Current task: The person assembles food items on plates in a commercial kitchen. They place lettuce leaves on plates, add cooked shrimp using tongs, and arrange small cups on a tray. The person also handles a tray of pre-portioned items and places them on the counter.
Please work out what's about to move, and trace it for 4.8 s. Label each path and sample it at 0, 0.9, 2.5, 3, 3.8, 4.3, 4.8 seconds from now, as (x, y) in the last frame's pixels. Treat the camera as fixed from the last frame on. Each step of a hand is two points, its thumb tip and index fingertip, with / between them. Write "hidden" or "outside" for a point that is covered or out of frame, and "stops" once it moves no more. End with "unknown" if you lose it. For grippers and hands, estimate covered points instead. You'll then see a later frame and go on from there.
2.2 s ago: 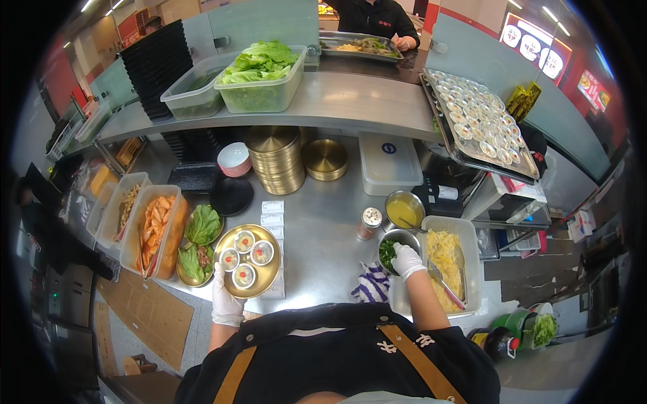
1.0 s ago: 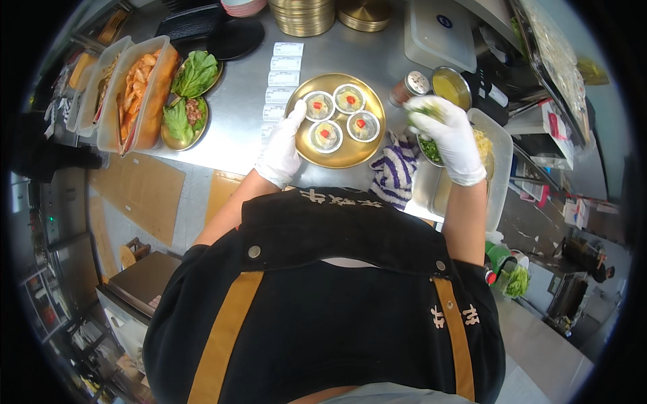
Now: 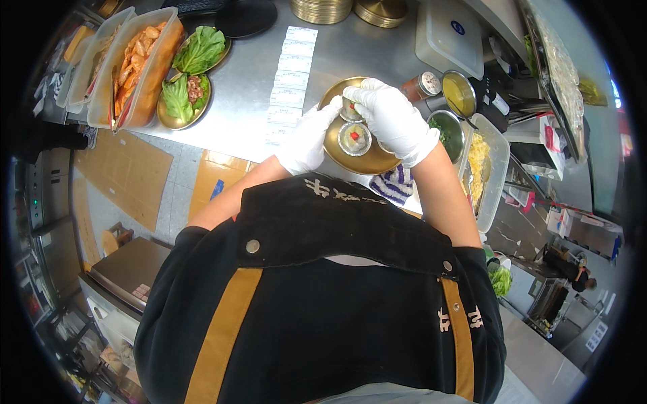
gold plate with four foil cups: (365, 126) (355, 105) outside hidden hidden hidden hidden
purple and white striped cloth: (393, 184) (393, 184) (393, 184) (393, 184) (382, 172) (370, 118) (348, 149)
left hand: (340, 107)/(353, 98) (327, 88)/(339, 82) (192, 115)/(211, 109) (197, 154)/(206, 153) (184, 140)/(201, 130) (188, 132)/(204, 123) (192, 133)/(206, 121)
right hand: (354, 101)/(344, 94) (397, 115)/(379, 100) outside unknown

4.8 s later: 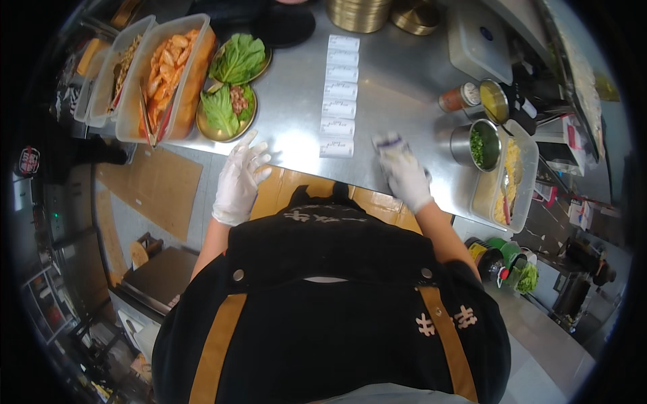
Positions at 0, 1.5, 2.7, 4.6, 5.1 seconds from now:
purple and white striped cloth: (396, 160) (436, 148) stops
round gold plate: hidden hidden hidden (268, 9) outside
left hand: (244, 149)/(255, 136) (326, 157)/(316, 147) (259, 77)/(280, 69) (248, 18)/(261, 17) (252, 3)/(270, 6)
right hand: (392, 174)/(382, 160) (352, 87)/(351, 89) outside unknown

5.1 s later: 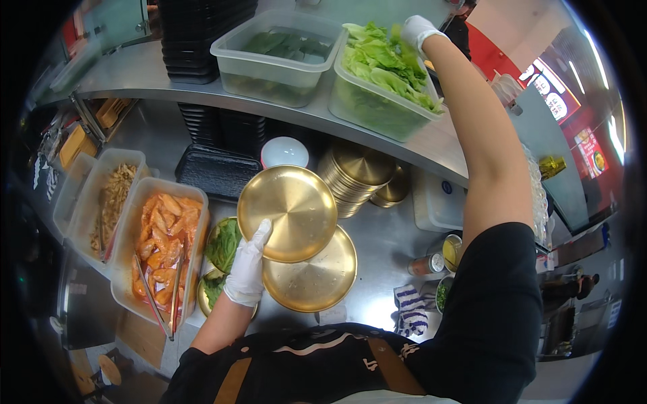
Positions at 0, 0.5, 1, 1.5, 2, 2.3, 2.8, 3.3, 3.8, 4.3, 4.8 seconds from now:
round gold plate: (287, 213) (291, 205) (274, 216) (249, 204) (216, 229) (205, 304) (193, 370) (155, 381) (130, 372) (109, 357) (92, 308)
round gold plate: (309, 266) (324, 267) (301, 261) (287, 249) (277, 235) (263, 301) (236, 354) (187, 376) (158, 371) (139, 365) (122, 337)
large frilly lettuce leaf: (389, 40) (298, 175) (274, 203) (246, 192) (208, 225) (199, 304) (185, 368) (149, 379) (127, 372) (102, 350) (84, 304)
darker green lettuce leaf: hidden hidden hidden (413, 33) (319, 180) (291, 307) (236, 340) (195, 372) (163, 375) (132, 361) (121, 344)
left hand: (266, 221)/(277, 214) (266, 202)/(289, 193) (265, 229)/(265, 214) (235, 218)/(243, 207) (211, 250)/(214, 226) (209, 325)/(203, 296) (198, 386)/(192, 368) (158, 401)/(159, 385) (134, 389)/(139, 375) (110, 373)/(111, 358) (84, 321)/(95, 308)
right hand: (398, 31)/(399, 27) (327, 209)/(304, 181) (365, 21)/(368, 12) (428, 10)/(429, 9) (361, 192)/(351, 184) (306, 336)/(302, 302) (246, 392)/(234, 382) outside outside (145, 403)/(128, 387) (104, 345)/(86, 316)

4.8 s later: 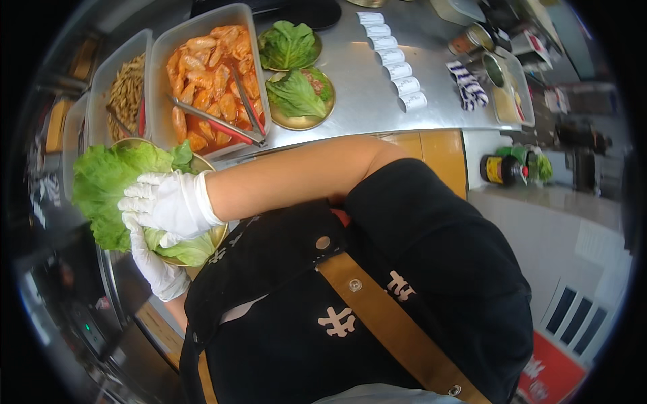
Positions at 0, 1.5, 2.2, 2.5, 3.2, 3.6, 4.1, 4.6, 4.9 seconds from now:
round gold plate: (133, 190) (137, 144) (133, 180) (138, 189) (161, 152) (146, 150) (106, 188) (131, 190) (138, 190)
round gold plate: (182, 207) (177, 172) (176, 204) (173, 224) (181, 200) (186, 186) (148, 189) (159, 217) (171, 217)
large frilly lettuce leaf: (121, 192) (128, 142) (124, 178) (128, 187) (152, 147) (137, 148) (102, 193) (123, 188) (130, 188)
darker green lettuce leaf: (182, 217) (174, 172) (173, 204) (166, 231) (177, 201) (184, 184) (146, 192) (158, 219) (171, 220)
steel tongs with red grips: (231, 116) (231, 116) (231, 116) (231, 116) (231, 116) (231, 116) (198, 129) (202, 112) (195, 109)
left hand: (124, 215)/(137, 192) (130, 156)/(137, 137) (128, 201)/(140, 183) (128, 213)/(137, 195) (151, 176)/(181, 165) (132, 172)/(151, 159) (105, 209)/(113, 193) (118, 209)/(131, 193) (130, 210)/(139, 194)
right hand: (160, 235)/(127, 205) (260, 90)/(245, 50) (172, 393)/(169, 386) outside outside (156, 359)/(150, 352) (202, 148)/(206, 87) (228, 93)/(191, 96) (225, 88)/(191, 93)

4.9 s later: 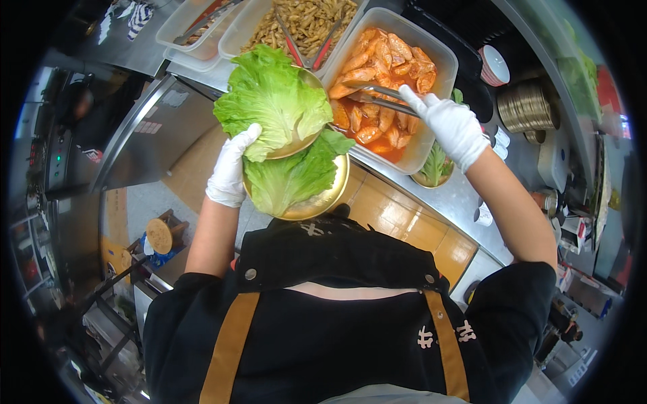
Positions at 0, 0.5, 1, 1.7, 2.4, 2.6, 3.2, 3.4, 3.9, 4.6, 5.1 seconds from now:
round gold plate: (281, 112) (321, 118) (301, 113) (315, 98) (313, 91) (324, 92) (282, 94) (275, 91) (272, 76) (250, 78) (250, 76)
round gold plate: (297, 171) (345, 173) (321, 168) (338, 154) (336, 147) (333, 152) (308, 149) (309, 136) (318, 112) (308, 104) (307, 108)
large frilly lettuce leaf: (272, 101) (308, 106) (291, 102) (301, 89) (305, 82) (317, 79) (275, 86) (266, 84) (260, 72) (240, 78) (240, 76)
darker green lettuce leaf: (295, 173) (342, 177) (321, 174) (334, 157) (333, 150) (333, 156) (305, 153) (307, 139) (315, 115) (305, 109) (303, 109)
steel tongs with red grips: (392, 99) (379, 118) (393, 71) (384, 94) (448, 66) (448, 69) (432, 91) (408, 101) (440, 100) (372, 109) (404, 91)
orange marinated chicken wing: (352, 81) (314, 98) (288, 94) (299, 78) (297, 70) (316, 66) (263, 76) (252, 76) (250, 64) (227, 73) (224, 74)
orange marinated chicken wing: hidden hidden (358, 79) (312, 95) (308, 90) (321, 89) (279, 97) (272, 92) (269, 75) (250, 76) (248, 76)
left hand: (259, 125)/(271, 114) (311, 137)/(310, 115) (285, 134)/(285, 113) (304, 119)/(303, 99) (303, 110)/(301, 92) (311, 109)/(312, 89) (273, 117)/(270, 95) (267, 113)/(262, 93) (271, 90)/(263, 75) (255, 91)/(253, 79) (252, 91)/(251, 80)
right hand: (438, 119)/(410, 89) (441, 149)/(406, 106) (430, 79)/(398, 55) (467, 110)/(411, 68) (471, 94)/(456, 64) (493, 107)/(466, 62) (465, 121)/(450, 84) (434, 129)/(429, 97) (481, 139)/(460, 92) (460, 129)/(407, 87) (448, 101)/(420, 75)

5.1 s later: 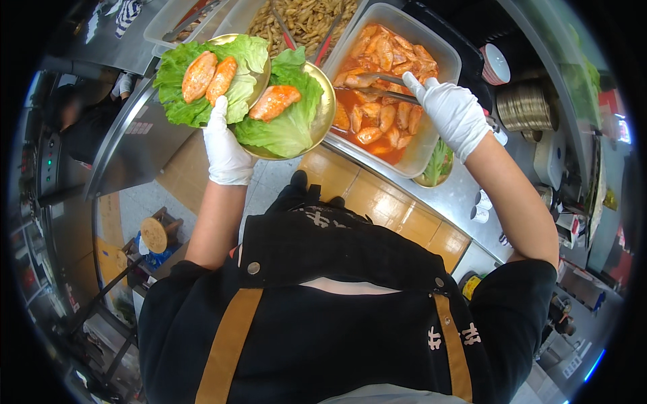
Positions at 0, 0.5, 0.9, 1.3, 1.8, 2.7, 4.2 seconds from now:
round gold plate: (222, 80) (225, 79) (221, 80) (225, 75) (226, 47) (316, 21) (523, 191)
round gold plate: (284, 110) (292, 101) (289, 102) (290, 103) (289, 72) (342, 99) (512, 228)
large frilly lettuce leaf: (211, 81) (213, 80) (210, 81) (213, 76) (213, 49) (315, 9) (524, 182)
darker green lettuce leaf: (280, 111) (286, 107) (284, 101) (285, 102) (286, 76) (347, 97) (510, 229)
steel tongs with red grips: (392, 88) (371, 111) (453, 87) (419, 81) (408, 126) hidden (523, 189)
orange marinated chicken wing: (199, 77) (201, 74) (198, 78) (200, 71) (201, 43) outside (527, 180)
orange marinated chicken wing: (220, 80) (224, 75) (222, 78) (224, 73) (227, 45) (315, 20) (522, 194)
orange marinated chicken wing: (274, 102) (282, 92) (278, 92) (279, 92) (284, 62) (336, 74) (509, 237)
orange marinated chicken wing: (354, 80) (304, 112) (302, 102) (304, 104) (310, 78) (345, 119) (516, 220)
orange marinated chicken wing: hidden hidden (382, 53) (383, 55) (303, 54) (298, 93) (507, 228)
left hand: (224, 97)/(225, 83) (228, 92)/(226, 78) (226, 94)/(228, 80) (227, 91)/(228, 77) (231, 61)/(227, 48) (302, 48)/(315, 45) (521, 199)/(519, 191)
right hand: (442, 99)/(410, 71) (472, 144)/(398, 90) (490, 129)/(472, 76) (441, 111)/(432, 78) (429, 178)/(416, 146) (399, 140)/(435, 105) (541, 203)/(542, 194)

